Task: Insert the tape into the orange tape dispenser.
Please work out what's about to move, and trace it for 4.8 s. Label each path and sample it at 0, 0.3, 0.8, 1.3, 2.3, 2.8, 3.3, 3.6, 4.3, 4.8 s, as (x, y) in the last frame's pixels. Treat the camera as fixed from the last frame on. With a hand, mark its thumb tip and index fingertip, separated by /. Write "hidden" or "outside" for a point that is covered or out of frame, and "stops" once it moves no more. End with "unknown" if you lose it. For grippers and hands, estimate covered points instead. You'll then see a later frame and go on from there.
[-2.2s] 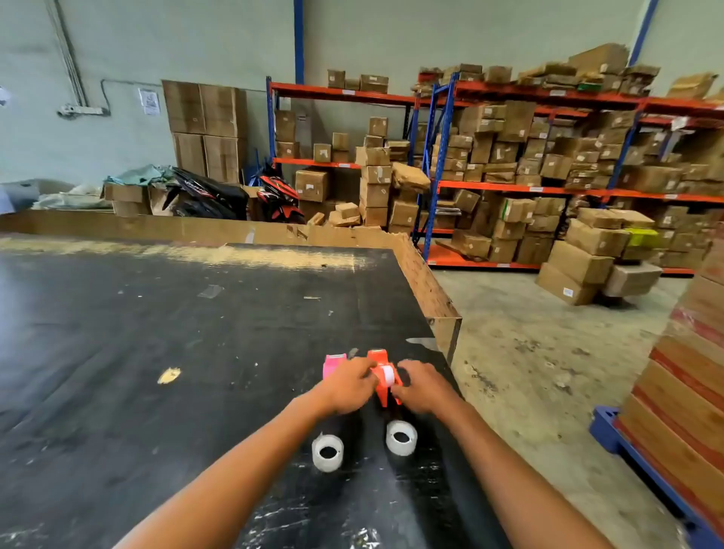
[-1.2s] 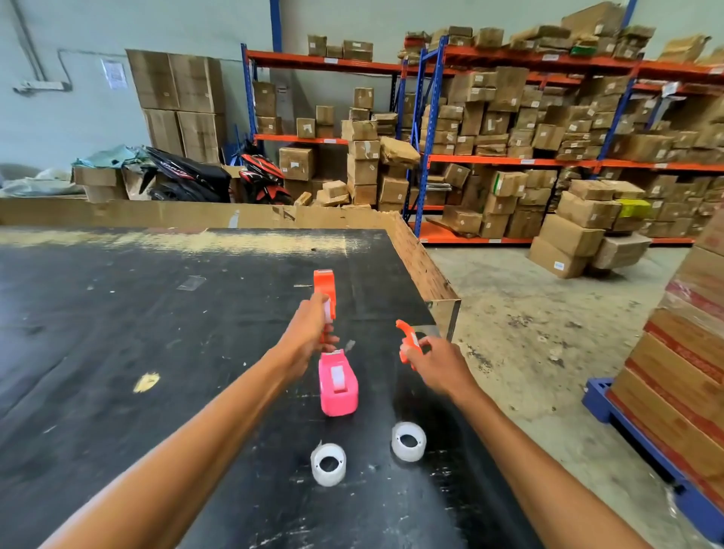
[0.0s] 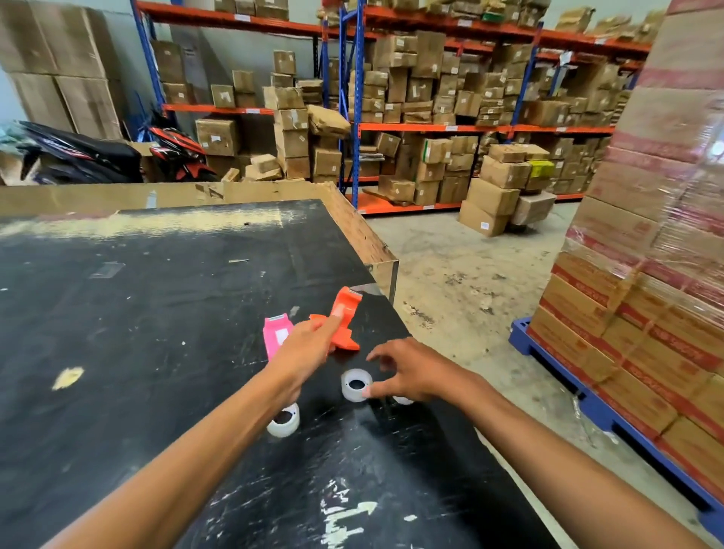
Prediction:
orange tape dispenser body: (343, 311) (308, 330) (299, 322) (292, 324) (286, 322) (277, 301) (286, 282) (281, 278) (270, 279) (274, 287)
orange dispenser side cover: (343, 341) (343, 341) hidden hidden (305, 312) (295, 303) (302, 288) (297, 285) (284, 290) (285, 292)
clear tape roll: (356, 385) (339, 357) (320, 330) (299, 330) (295, 324) (285, 315) (290, 299) (286, 295) (270, 290) (273, 302)
left hand: (343, 304)/(353, 334) (312, 321)/(322, 337) (302, 308)/(315, 326) (294, 314)/(305, 329) (285, 310)/(298, 319) (270, 293)/(295, 303) (276, 278)/(279, 259) (271, 273)/(275, 256) (259, 269)/(260, 254) (258, 275)/(266, 254)
right hand: (361, 394)/(367, 363) (332, 371)/(337, 356) (320, 355)/(318, 324) (301, 349)/(291, 322) (304, 322)/(300, 300) (294, 310)/(280, 300) (296, 264)/(298, 238) (290, 258)/(293, 235) (266, 297)/(262, 275) (273, 233)/(278, 237)

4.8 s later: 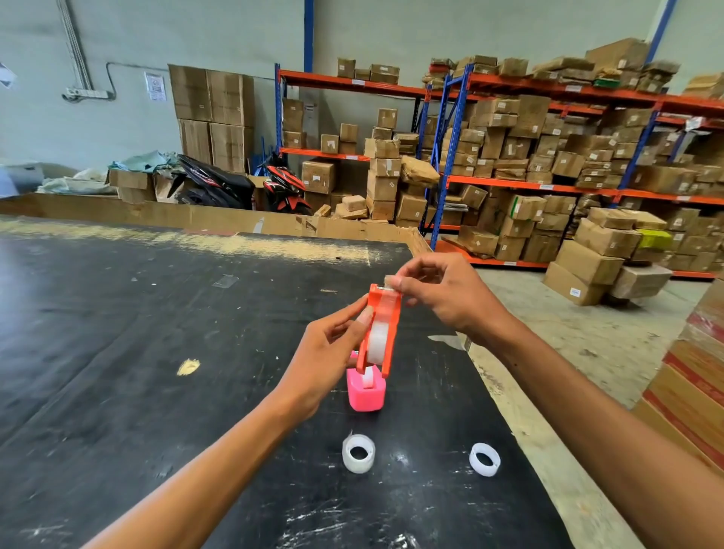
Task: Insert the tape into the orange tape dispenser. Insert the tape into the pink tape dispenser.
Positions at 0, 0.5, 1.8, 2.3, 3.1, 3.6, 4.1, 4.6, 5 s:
orange tape dispenser body: (378, 326) (386, 336) (436, 373) (417, 371) stops
orange dispenser side cover: (391, 334) (396, 343) (437, 388) hidden hidden hidden (432, 386) stops
clear tape roll: (378, 341) (380, 353) (423, 374) stops
clear tape roll: (359, 453) (359, 453) (359, 453) (359, 453) (359, 453) (359, 453) (357, 453) (340, 399) (354, 387)
empty white tape core: (368, 377) (368, 377) hidden (364, 374) (392, 367) (412, 395) (411, 419) (409, 443) (408, 462)
small clear plastic spindle: hidden hidden hidden hidden (390, 367) (386, 406) (332, 401) (335, 399) (357, 388)
left hand: (369, 314)/(375, 295) (390, 328)/(385, 308) (384, 365)/(378, 345) (377, 397)/(365, 379) (361, 372)/(357, 346) (396, 387)/(398, 399) (335, 393)/(347, 394) (325, 397)/(336, 389) (340, 378)/(360, 376)
right hand: (389, 278)/(391, 282) (392, 290)/(396, 296) (417, 345)/(409, 349) (365, 371)/(370, 380) (385, 380)/(380, 355) (404, 407)/(399, 383) (348, 462)/(368, 439) (326, 412)/(336, 385) (347, 403)/(351, 370)

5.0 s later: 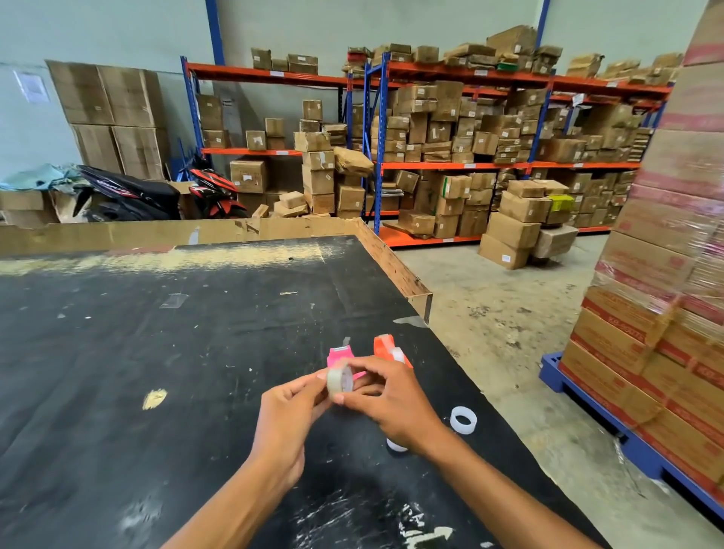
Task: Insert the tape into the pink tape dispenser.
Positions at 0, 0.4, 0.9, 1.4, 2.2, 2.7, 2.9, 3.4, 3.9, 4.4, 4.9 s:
clear tape roll: (340, 381) (347, 366) (352, 353) (347, 369) (348, 369) (348, 369) (349, 370) (349, 366) stops
small clear plastic spindle: (344, 381) (352, 367) (354, 354) hidden hidden hidden hidden hidden hidden hidden hidden
left hand: (326, 376)/(345, 370) (345, 362)/(358, 357) (342, 376)/(354, 355) (355, 380)/(350, 355) (353, 381)/(338, 356) (353, 380)/(343, 352) (354, 379)/(344, 354) (353, 382)/(343, 349) (350, 382)/(341, 361) (352, 380)/(340, 348) (401, 392)/(401, 374)
right hand: (336, 398)/(335, 366) (346, 379)/(343, 363) (348, 365)/(350, 353) (346, 371)/(346, 370) (336, 342)/(337, 344) (343, 366)/(343, 368) (343, 369)/(343, 362) (335, 338)/(339, 342) (341, 350)/(341, 350) (352, 327)/(354, 329) (443, 394)/(441, 387)

